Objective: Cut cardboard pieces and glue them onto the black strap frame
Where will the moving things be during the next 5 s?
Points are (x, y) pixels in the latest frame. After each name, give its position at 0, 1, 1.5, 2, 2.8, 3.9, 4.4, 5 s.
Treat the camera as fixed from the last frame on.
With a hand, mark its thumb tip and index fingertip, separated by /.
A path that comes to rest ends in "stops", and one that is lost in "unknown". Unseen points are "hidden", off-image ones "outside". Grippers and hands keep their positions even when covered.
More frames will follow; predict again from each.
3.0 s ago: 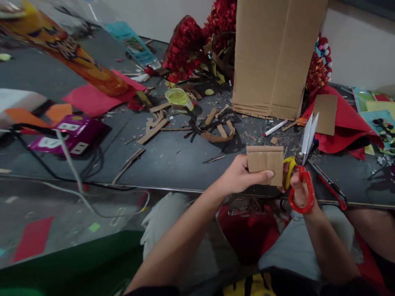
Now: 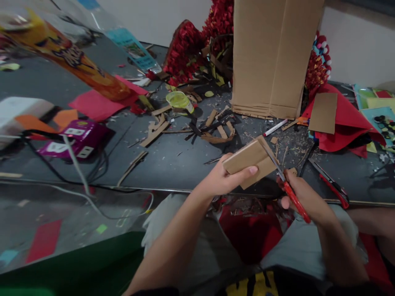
red and yellow scissors: hidden (288, 176) (288, 181) (290, 183) (289, 182) (288, 178) (289, 183) (307, 166)
small stack of cardboard pieces: (250, 162) (251, 167) (248, 166) (244, 164) (243, 165) (251, 170) (255, 171) (259, 173)
left hand: (256, 171)/(241, 177) (256, 175)/(244, 178) (254, 173)/(236, 180) (248, 171)/(234, 174) (249, 171)/(234, 176) (258, 177)/(237, 185) unknown

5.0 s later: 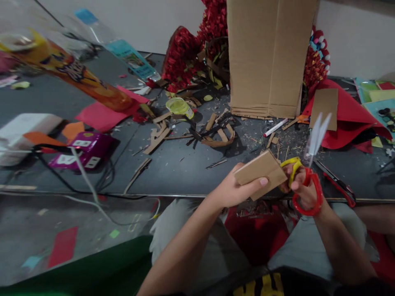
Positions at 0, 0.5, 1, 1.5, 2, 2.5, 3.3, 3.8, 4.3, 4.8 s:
red and yellow scissors: (307, 167) (313, 159) (310, 163) (305, 167) (317, 168) (293, 185) (289, 162) (294, 163) (294, 163) (290, 163)
small stack of cardboard pieces: (260, 174) (282, 166) (273, 167) (271, 170) (264, 175) (239, 159) (232, 150) (239, 153) (243, 152) (249, 157)
red and black utility knife: (336, 183) (336, 183) (336, 183) (336, 183) (336, 183) (336, 183) (336, 183) (336, 178) (391, 157) outside
left hand: (267, 183)/(259, 185) (274, 179)/(272, 184) (278, 177)/(278, 165) (275, 172)/(262, 185) (265, 175)/(262, 180) (236, 157)/(237, 147) (232, 147)/(229, 146) (239, 149)/(237, 147) (241, 149)/(240, 147) (250, 153)/(245, 149)
right hand: (287, 184)/(289, 176) (291, 166)/(300, 164) (285, 168)/(294, 169) (284, 171)/(295, 174) (288, 180)/(291, 175) (285, 189)/(283, 192) (287, 170)/(288, 162) (331, 183)/(330, 176) (388, 158)/(391, 160) (294, 175)/(296, 168)

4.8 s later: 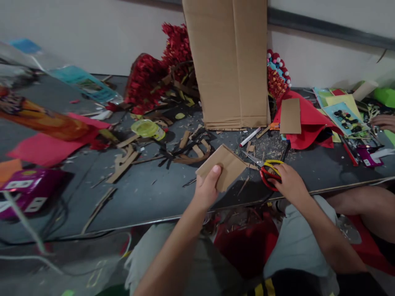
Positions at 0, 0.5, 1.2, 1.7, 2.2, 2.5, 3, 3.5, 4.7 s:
red and yellow scissors: (263, 168) (258, 166) (258, 172) (271, 168) (270, 168) (263, 173) (260, 190) stops
small stack of cardboard pieces: (222, 169) (212, 169) (222, 166) (252, 183) (251, 183) (234, 179) (223, 174) (221, 174) (227, 181)
left hand: (220, 165)/(219, 161) (205, 167)/(212, 162) (218, 161)/(226, 165) (254, 189)/(245, 201) (253, 189)/(242, 201) (233, 176)/(237, 180) (219, 174)/(224, 169) (215, 173)/(222, 169) (221, 185)/(224, 192)
right hand: (272, 178)/(273, 170) (260, 175)/(257, 171) (263, 192)/(260, 183) (260, 182)/(270, 176) (262, 182)/(269, 177) (275, 193)/(264, 183) (264, 215)/(260, 203) (266, 212)/(258, 201) (265, 216)/(263, 200)

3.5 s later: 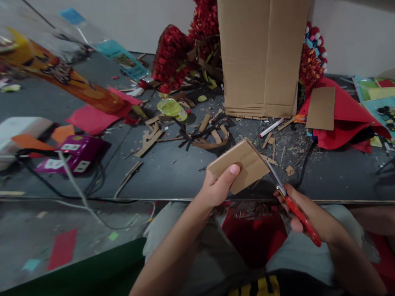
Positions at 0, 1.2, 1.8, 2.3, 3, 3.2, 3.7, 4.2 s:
red and yellow scissors: (285, 193) (286, 196) (286, 195) (286, 197) (287, 196) (288, 198) stops
small stack of cardboard pieces: (239, 166) (245, 174) (246, 174) (248, 181) (247, 178) (249, 182) (253, 187) (253, 187)
left hand: (234, 165)/(240, 160) (239, 178)/(240, 185) (238, 176)/(242, 185) (250, 182)/(234, 195) (238, 182)/(239, 187) (246, 184)/(238, 194) (254, 187)/(236, 201) (248, 187)/(241, 192)
right hand: (283, 215)/(274, 201) (280, 220)/(281, 201) (282, 214)/(288, 202) (278, 226)/(280, 198) (286, 207)/(283, 196) (284, 211)/(280, 191) (281, 203)/(285, 194) (280, 202)/(287, 198)

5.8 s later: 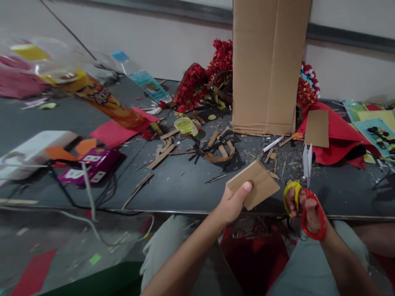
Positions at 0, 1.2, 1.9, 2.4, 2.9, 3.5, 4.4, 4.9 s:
red and yellow scissors: (307, 191) (292, 206) (302, 194) (322, 189) (320, 191) (317, 187) (318, 190) (316, 185)
small stack of cardboard pieces: (254, 184) (255, 187) (257, 188) (272, 206) (271, 204) (272, 196) (273, 196) (278, 205)
left hand: (250, 183)/(251, 182) (253, 187)/(248, 192) (255, 187)/(258, 189) (276, 204)/(280, 204) (275, 202)/(278, 199) (279, 194)/(279, 189) (279, 198)/(267, 206) (279, 210)/(275, 203)
right hand: (311, 201)/(291, 201) (288, 210)/(285, 212) (308, 215)/(289, 205) (297, 200)/(301, 195) (291, 201)/(299, 196) (292, 201)/(297, 194) (291, 201)/(298, 194) (294, 201)/(299, 192)

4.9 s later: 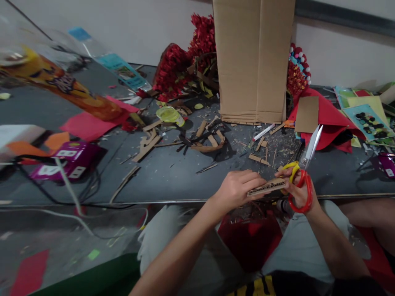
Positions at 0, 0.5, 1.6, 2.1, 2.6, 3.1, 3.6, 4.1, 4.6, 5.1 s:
red and yellow scissors: (303, 169) (303, 171) (303, 165) (304, 165) (317, 161) (304, 160) (304, 160) (300, 162) (301, 164) (308, 167)
small stack of cardboard pieces: (267, 188) (266, 184) (270, 177) (269, 173) (276, 166) (270, 177) (271, 181) (264, 171) (266, 173) (268, 185)
left hand: (268, 193)/(265, 187) (270, 190)/(264, 190) (269, 169)/(273, 174) (273, 181)/(268, 179) (274, 177)/(270, 174) (272, 176)/(275, 175) (272, 183)/(277, 176) (263, 169)/(268, 167) (267, 174)/(270, 171) (268, 190)/(272, 182)
right hand: (282, 184)/(288, 176) (279, 184)/(286, 177) (286, 174)/(288, 172) (279, 175)/(289, 171) (293, 164)/(302, 163) (284, 170)/(291, 165) (280, 171)/(288, 168) (280, 174)/(285, 172) (280, 178)/(285, 173) (285, 181)/(290, 176)

